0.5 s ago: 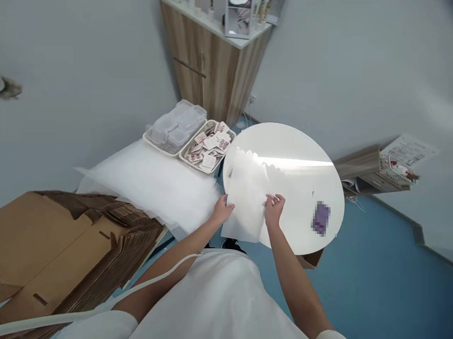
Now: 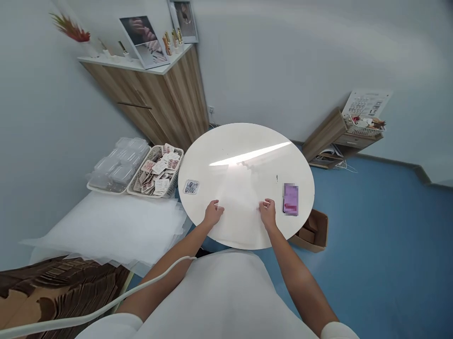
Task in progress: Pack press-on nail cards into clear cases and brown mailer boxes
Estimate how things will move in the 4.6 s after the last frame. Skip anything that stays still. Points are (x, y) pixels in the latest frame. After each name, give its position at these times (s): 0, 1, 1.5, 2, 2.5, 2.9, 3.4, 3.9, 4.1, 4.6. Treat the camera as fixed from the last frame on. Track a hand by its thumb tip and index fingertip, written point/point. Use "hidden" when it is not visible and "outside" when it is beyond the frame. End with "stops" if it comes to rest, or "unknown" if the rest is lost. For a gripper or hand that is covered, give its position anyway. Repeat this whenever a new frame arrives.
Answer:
clear case with nail card: (191, 187) (191, 187) (191, 187) (194, 189) (234, 206) (242, 220) stops
left hand: (223, 209)/(218, 202) (233, 221)/(232, 207) (213, 212)/(205, 198) (189, 191)/(186, 187) (223, 205)/(226, 203) (234, 218)/(236, 218) (239, 230)/(236, 219) (232, 236)/(234, 220) (231, 238)/(235, 220) (232, 226)/(240, 218)
right hand: (262, 204)/(265, 201) (250, 217)/(252, 204) (235, 208)/(237, 196) (193, 195)/(198, 187) (240, 218)/(240, 208) (251, 231)/(247, 222) (248, 236)/(247, 222) (243, 234)/(240, 218) stops

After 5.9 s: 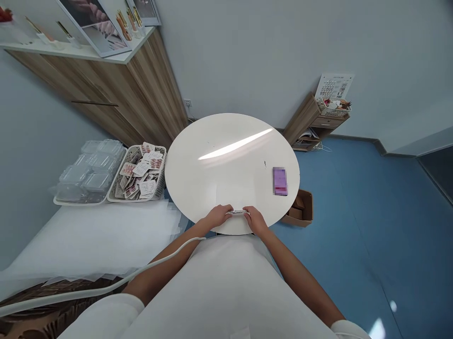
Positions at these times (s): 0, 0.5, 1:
left hand: (231, 216)/(233, 213) (222, 205)/(223, 204) (235, 212)/(238, 203)
right hand: (246, 214)/(242, 209) (243, 200)/(239, 199) (243, 199)/(241, 198)

